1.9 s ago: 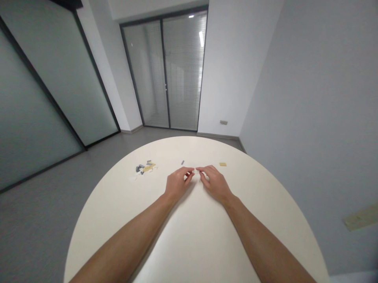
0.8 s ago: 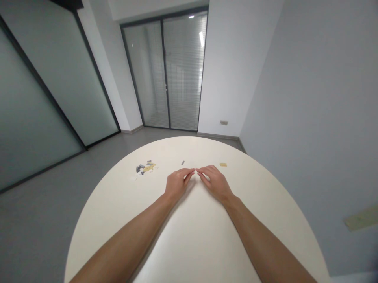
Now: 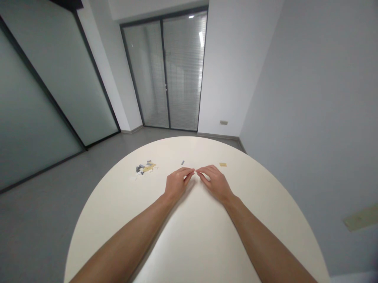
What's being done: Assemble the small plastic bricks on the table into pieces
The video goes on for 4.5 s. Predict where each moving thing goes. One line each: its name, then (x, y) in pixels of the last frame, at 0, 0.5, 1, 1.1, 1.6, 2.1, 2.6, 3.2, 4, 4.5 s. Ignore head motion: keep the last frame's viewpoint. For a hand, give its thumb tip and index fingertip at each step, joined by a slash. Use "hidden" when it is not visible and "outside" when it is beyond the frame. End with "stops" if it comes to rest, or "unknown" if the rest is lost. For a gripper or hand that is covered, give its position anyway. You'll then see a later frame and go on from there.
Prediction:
right hand: (199, 175)/(195, 173) (199, 175)/(196, 174) (199, 175)/(195, 174) (199, 175)/(195, 174) (199, 175)/(196, 174) (199, 175)/(196, 174) (202, 174)/(200, 173) (203, 175)/(203, 177) (200, 177)/(201, 179) (198, 180)/(202, 170)

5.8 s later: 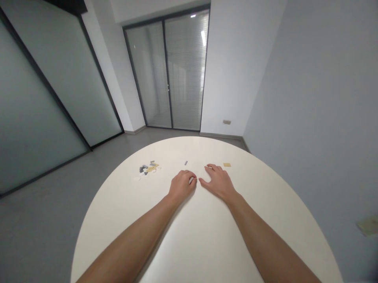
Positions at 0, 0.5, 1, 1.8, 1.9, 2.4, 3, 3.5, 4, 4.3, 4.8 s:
left hand: (195, 178)/(196, 179) (183, 174)/(180, 167) (182, 173)/(173, 166) (194, 181)/(200, 171) (194, 180)/(198, 169) (193, 178)/(194, 170) (196, 180)/(199, 173) (196, 180)/(199, 174) (197, 180)/(198, 180) (196, 178)/(198, 178) (196, 177)/(198, 174)
right hand: (201, 178)/(204, 168) (204, 181)/(206, 172) (204, 181)/(205, 172) (203, 181)/(205, 171) (203, 181)/(205, 172) (202, 180)/(200, 177) (200, 179)/(200, 179) (200, 179)/(200, 179) (200, 179)/(200, 181) (200, 178)/(200, 179) (201, 176)/(199, 174)

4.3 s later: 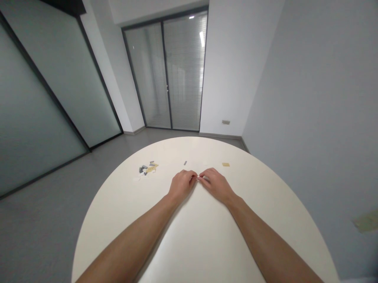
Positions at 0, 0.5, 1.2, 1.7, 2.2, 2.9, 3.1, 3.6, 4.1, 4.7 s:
right hand: (199, 178)/(199, 179) (200, 176)/(198, 174) (200, 175)/(197, 173) (199, 175)/(198, 176) (201, 174)/(199, 175) (200, 176)/(198, 171) (200, 176)/(198, 171) (200, 175)/(198, 173) (199, 175)/(198, 176) (200, 176)/(200, 176)

